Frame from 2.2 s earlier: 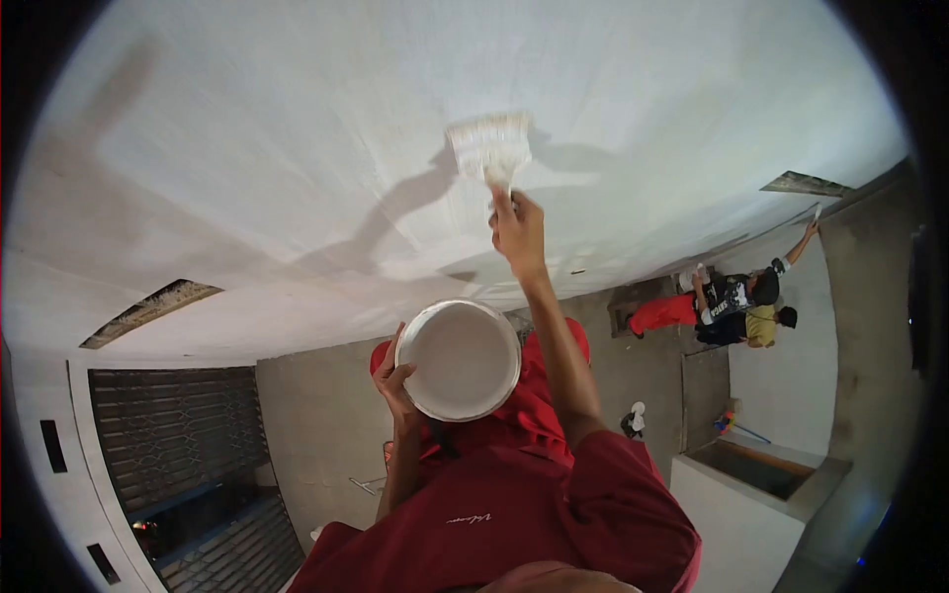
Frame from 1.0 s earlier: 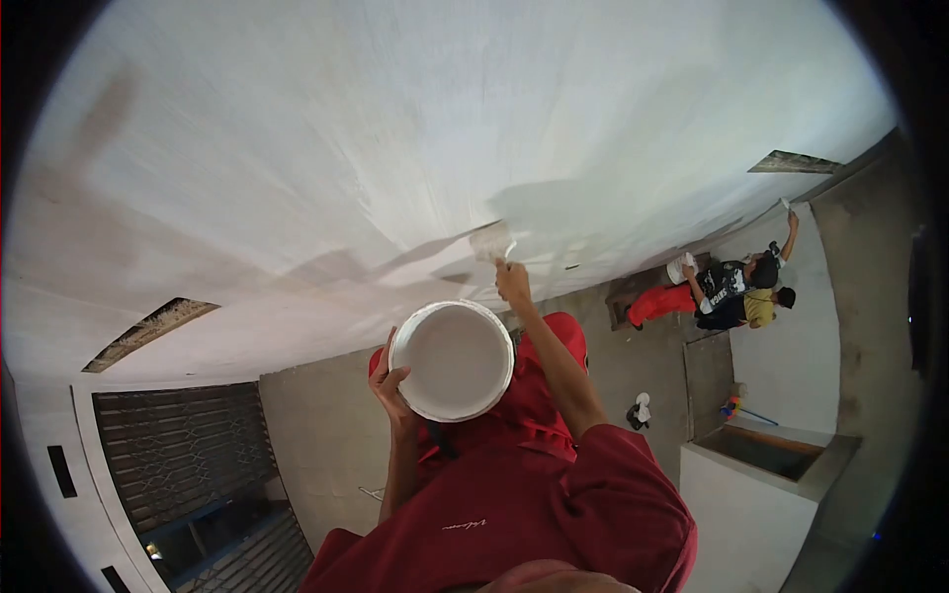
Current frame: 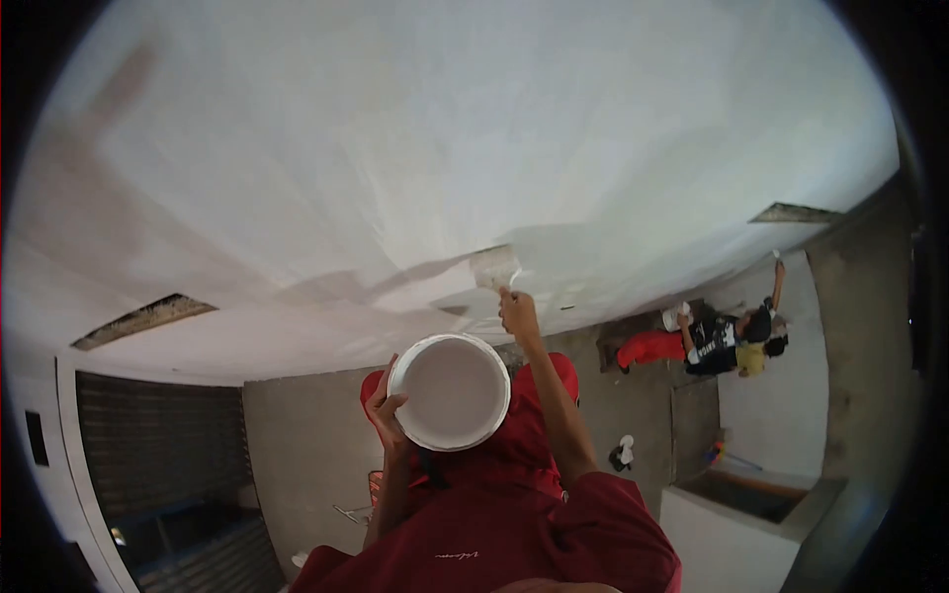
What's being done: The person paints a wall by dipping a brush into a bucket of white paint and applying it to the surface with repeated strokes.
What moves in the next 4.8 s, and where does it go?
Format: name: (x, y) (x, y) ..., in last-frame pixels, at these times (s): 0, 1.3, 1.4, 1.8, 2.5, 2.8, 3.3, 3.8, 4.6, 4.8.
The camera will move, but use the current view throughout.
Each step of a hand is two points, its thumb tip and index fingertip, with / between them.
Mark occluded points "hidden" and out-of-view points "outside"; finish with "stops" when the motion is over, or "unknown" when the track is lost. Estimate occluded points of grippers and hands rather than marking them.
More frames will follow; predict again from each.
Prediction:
wide white paintbrush: (497, 271) (525, 198) (547, 155) (511, 211) (489, 254) (499, 303) (556, 218) (583, 241) (586, 269) (581, 277)
right hand: (501, 283)/(499, 301) (532, 223)/(522, 246) (560, 191)/(544, 219) (516, 242)/(510, 264) (489, 276)/(489, 290) (494, 306)/(495, 325) (559, 247)/(549, 271) (566, 284)/(569, 288) (574, 313)/(575, 324) (581, 318)/(582, 336)

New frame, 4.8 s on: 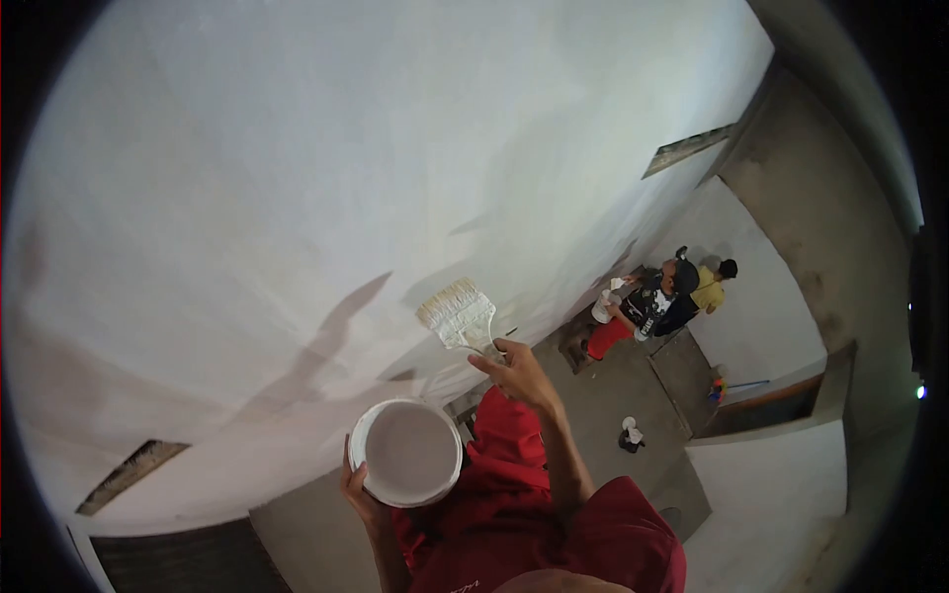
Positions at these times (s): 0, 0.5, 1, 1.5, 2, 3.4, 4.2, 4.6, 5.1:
wide white paintbrush: (461, 320) (412, 409) (390, 436) (386, 427) (438, 421) (431, 449) (423, 439) (430, 184) (430, 147)
white paint bucket: (406, 452) (397, 439) (393, 438) (387, 434) (393, 434) (399, 439) stops
left hand: (361, 466)/(352, 434) (356, 448)/(343, 424) (357, 447)/(342, 424) (353, 441)/(339, 418) (355, 451)/(340, 426) (358, 453)/(337, 420) (357, 459)/(343, 427) stops
right hand: (473, 355)/(485, 369) (449, 405)/(460, 395) (394, 433)/(397, 428) (402, 424)/(413, 408) (467, 449)/(480, 438) (466, 464)/(464, 458) (458, 455)/(478, 459) (446, 227)/(448, 256) (443, 190)/(444, 218)

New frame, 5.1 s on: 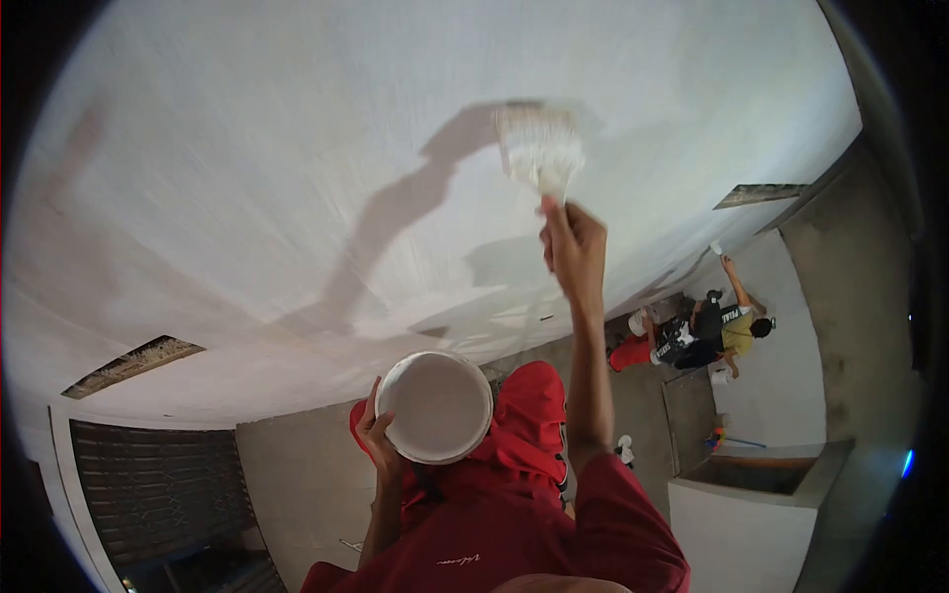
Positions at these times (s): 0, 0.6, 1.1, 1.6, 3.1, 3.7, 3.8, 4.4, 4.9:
wide white paintbrush: (543, 154) (509, 241) (553, 90) (500, 253) (511, 206) (474, 294) (472, 279) (467, 319) (494, 252)
right hand: (546, 199)/(537, 222) (514, 263)/(518, 284) (572, 138)/(571, 180) (505, 270)/(513, 292) (515, 240)/(511, 257) (474, 304)/(479, 319) (473, 287)/(475, 303) (464, 325)/(466, 336) (498, 275)/(494, 294)

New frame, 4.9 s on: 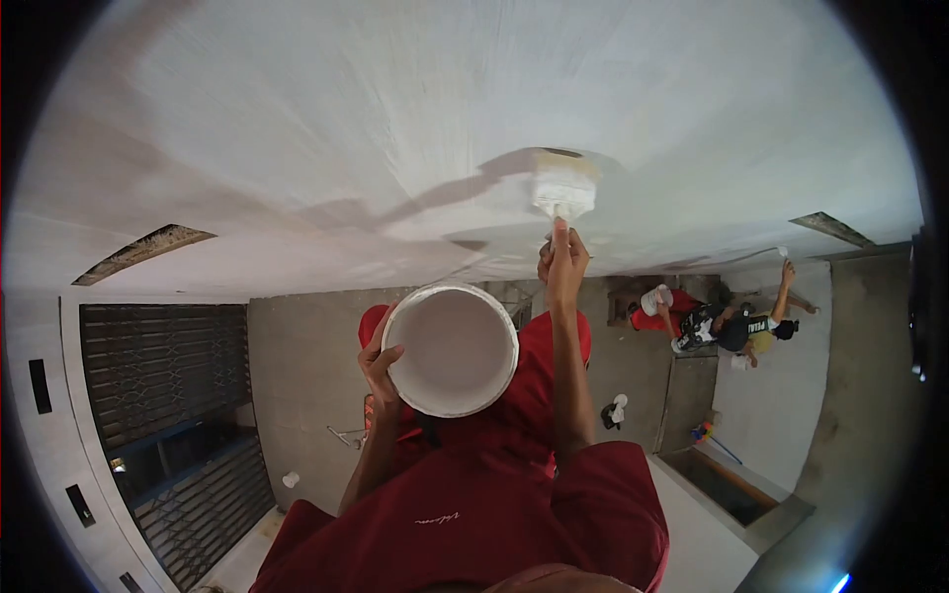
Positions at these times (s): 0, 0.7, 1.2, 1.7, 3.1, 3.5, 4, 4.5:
wide white paintbrush: (564, 190) (539, 225) (576, 225) (402, 356) (470, 329) (465, 326) (449, 96) hidden
white paint bucket: (449, 350) (448, 353) (432, 340) (410, 346) (406, 342) (410, 340) (413, 341) (419, 338)
left hand: (399, 350)/(398, 304) (389, 356)/(393, 312) (384, 338)/(383, 307) (360, 332)/(370, 311) (367, 341)/(368, 307) (370, 354)/(367, 304) (369, 352)/(365, 302) (375, 346)/(370, 299)
right hand: (561, 217)/(551, 238) (535, 239)/(533, 254) (576, 286)/(581, 287) (449, 367)/(451, 359) (507, 315)/(503, 309) (504, 328)/(494, 321) (560, 145)/(538, 114) unknown

